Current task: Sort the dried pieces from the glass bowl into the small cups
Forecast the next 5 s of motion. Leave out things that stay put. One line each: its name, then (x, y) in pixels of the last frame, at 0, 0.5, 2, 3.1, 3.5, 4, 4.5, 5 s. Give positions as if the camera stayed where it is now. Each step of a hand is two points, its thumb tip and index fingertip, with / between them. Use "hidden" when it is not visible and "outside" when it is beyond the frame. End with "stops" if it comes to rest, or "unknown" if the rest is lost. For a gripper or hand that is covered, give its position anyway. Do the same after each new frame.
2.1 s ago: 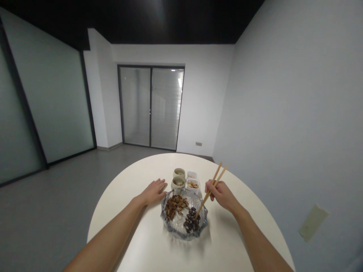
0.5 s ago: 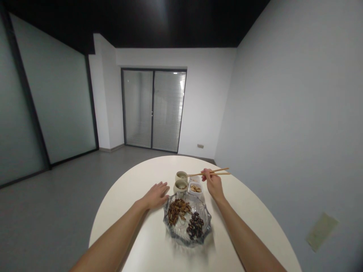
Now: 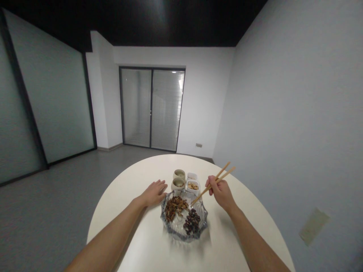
pair of wooden chopsticks: (213, 185) (210, 187) (201, 170) (205, 188) (204, 190) (205, 188) (206, 186) (205, 185)
right hand: (209, 175)/(205, 188) (204, 181)/(205, 193) (195, 165)/(192, 172) (198, 185)/(198, 194) (196, 187)/(197, 195) (198, 186)/(197, 194) (199, 181)/(196, 187) (198, 180)/(196, 186)

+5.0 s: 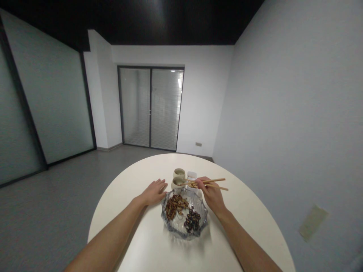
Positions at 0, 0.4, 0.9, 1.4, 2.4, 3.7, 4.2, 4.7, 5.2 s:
pair of wooden chopsticks: (205, 184) (208, 185) (203, 186) (201, 190) (205, 186) (211, 183) (207, 185) (205, 187) (200, 192)
right hand: (197, 179)/(196, 185) (204, 178)/(200, 189) (197, 184)/(197, 193) (193, 189)/(194, 196) (199, 182)/(197, 190) (209, 176)/(203, 186) (203, 179)/(200, 191) (199, 183)/(198, 193) (193, 192)/(193, 198)

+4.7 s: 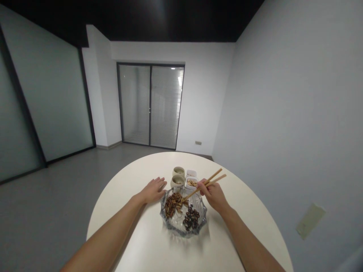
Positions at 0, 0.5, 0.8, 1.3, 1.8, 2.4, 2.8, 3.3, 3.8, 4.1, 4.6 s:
pair of wooden chopsticks: (204, 186) (199, 190) (200, 191) (212, 183) (203, 184) (207, 194) (205, 194) (203, 190) (198, 194) (200, 191) (206, 186)
right hand: (198, 182)/(197, 191) (192, 191)/(192, 197) (192, 190)/(193, 198) (205, 178)/(201, 184) (197, 180)/(194, 185) (196, 191)/(201, 197) (197, 190)/(202, 196) (197, 188)/(200, 191) (192, 194)/(192, 193) (195, 190)/(194, 189) (199, 184)/(199, 184)

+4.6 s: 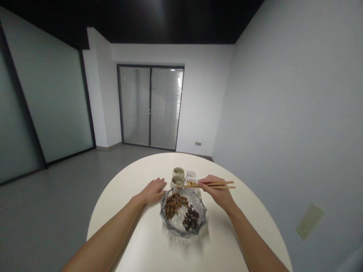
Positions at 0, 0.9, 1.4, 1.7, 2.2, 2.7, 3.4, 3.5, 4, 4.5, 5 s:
pair of wooden chopsticks: (206, 185) (211, 183) (205, 189) (205, 190) (208, 188) (208, 183) (213, 183) (211, 187) (213, 190) stops
right hand: (199, 183)/(198, 183) (203, 179)/(201, 181) (198, 187)/(199, 188) (198, 187)/(199, 188) (200, 184)/(200, 184) (202, 178)/(201, 177) (206, 178)/(204, 179) (206, 180)/(205, 182) (205, 182)/(207, 190) (208, 179)/(210, 193) (204, 180)/(209, 191)

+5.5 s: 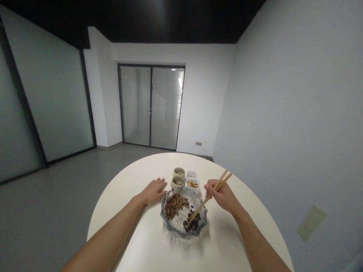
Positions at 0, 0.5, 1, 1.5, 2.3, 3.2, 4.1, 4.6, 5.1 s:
pair of wooden chopsticks: (210, 195) (213, 195) (214, 194) (213, 192) (214, 193) (215, 191) (212, 192) (214, 191) (212, 173)
right hand: (203, 184)/(208, 196) (205, 185)/(211, 195) (207, 183)/(212, 194) (206, 182)/(211, 193) (203, 187)/(204, 189) (205, 185)/(204, 184) (202, 188)/(204, 194) (205, 185)/(200, 185) (204, 166)/(201, 165)

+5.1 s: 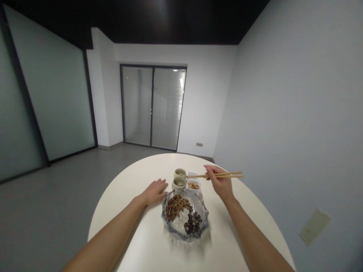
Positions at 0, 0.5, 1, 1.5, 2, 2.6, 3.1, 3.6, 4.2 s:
pair of wooden chopsticks: (215, 175) (202, 173) (206, 174) (207, 178) (206, 179) (202, 180) (201, 181) (198, 181) (197, 177)
glass bowl of dried pieces: (185, 215) (185, 215) (185, 215) (185, 215) (185, 215) (185, 215) (185, 213) (185, 227) (185, 227)
left hand: (166, 193)/(168, 185) (166, 193)/(168, 185) (167, 193)/(168, 185) (168, 191)/(170, 179) (177, 187)/(175, 173) (173, 191)/(170, 172) (175, 194)/(172, 195) (173, 202)/(174, 200) (173, 202)/(176, 200)
right hand: (207, 168)/(203, 166) (194, 168)/(192, 168) (199, 170)/(197, 170) (198, 173)/(196, 174) (198, 174)/(196, 177) (196, 175)/(193, 177) (195, 176)/(192, 179) (193, 175)/(191, 176) (191, 172)/(190, 174)

